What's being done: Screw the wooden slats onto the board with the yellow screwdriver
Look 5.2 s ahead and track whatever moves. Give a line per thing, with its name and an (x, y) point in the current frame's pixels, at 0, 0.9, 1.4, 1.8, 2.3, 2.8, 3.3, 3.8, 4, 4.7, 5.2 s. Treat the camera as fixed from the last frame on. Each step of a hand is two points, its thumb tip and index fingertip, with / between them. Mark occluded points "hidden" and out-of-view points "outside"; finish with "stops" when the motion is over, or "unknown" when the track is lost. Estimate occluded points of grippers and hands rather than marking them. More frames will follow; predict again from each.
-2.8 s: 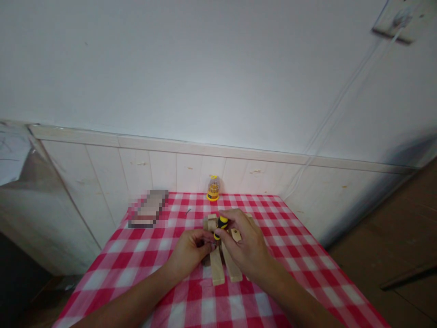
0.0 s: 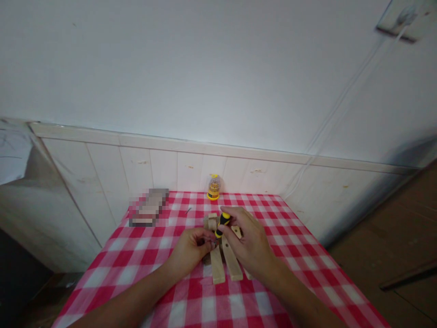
right hand: (223, 224)/(218, 210) (221, 229)/(211, 219) (222, 226)/(215, 213) (226, 228)/(212, 217) (225, 227)/(214, 216) (222, 228)/(214, 217) (224, 230)/(213, 217) (224, 233)/(215, 219) stops

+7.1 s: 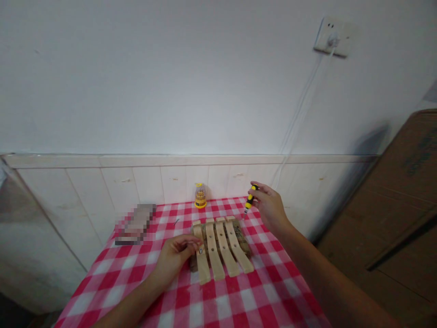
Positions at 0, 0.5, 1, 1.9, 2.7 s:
yellow and black screwdriver: (250, 199) (245, 210) (240, 220) (244, 222) (244, 222)
small metal screw: (178, 220) (178, 220) (174, 219) (197, 228) hidden
left hand: (200, 243)/(199, 242) (173, 228)/(171, 226) (173, 218)/(169, 225) (205, 238)/(198, 247) (197, 230)/(200, 228)

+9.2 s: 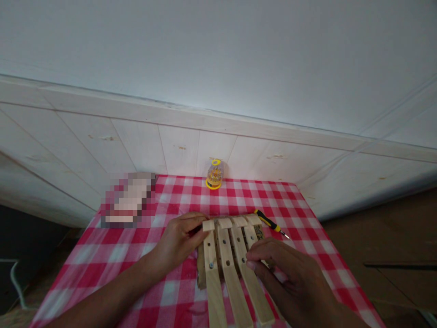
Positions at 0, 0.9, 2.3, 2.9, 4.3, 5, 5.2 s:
small metal screw: hidden hidden (230, 245) (258, 238) (249, 238) (218, 247) (216, 245)
right hand: (257, 256)/(249, 265) (257, 251)/(250, 257) (242, 241)/(236, 251) (271, 236)/(266, 245) (261, 234)/(259, 246) (228, 248)/(223, 258) (226, 246)/(222, 257)

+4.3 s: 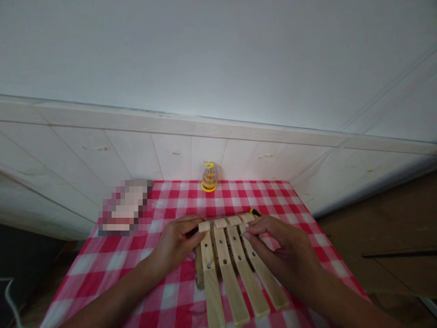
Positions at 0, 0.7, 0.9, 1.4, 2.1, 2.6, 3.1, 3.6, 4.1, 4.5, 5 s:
small metal screw: (242, 235) (214, 247) (213, 245) (213, 245) hidden hidden hidden hidden hidden hidden hidden
right hand: (253, 230)/(251, 242) (224, 247)/(219, 257) (222, 245)/(218, 256) (223, 245)/(220, 256) (244, 260)/(222, 256) (244, 265)/(221, 258) (244, 265)/(221, 258) (244, 264)/(219, 256) (242, 265)/(220, 258) (255, 255)/(229, 243) (262, 247)/(245, 233)

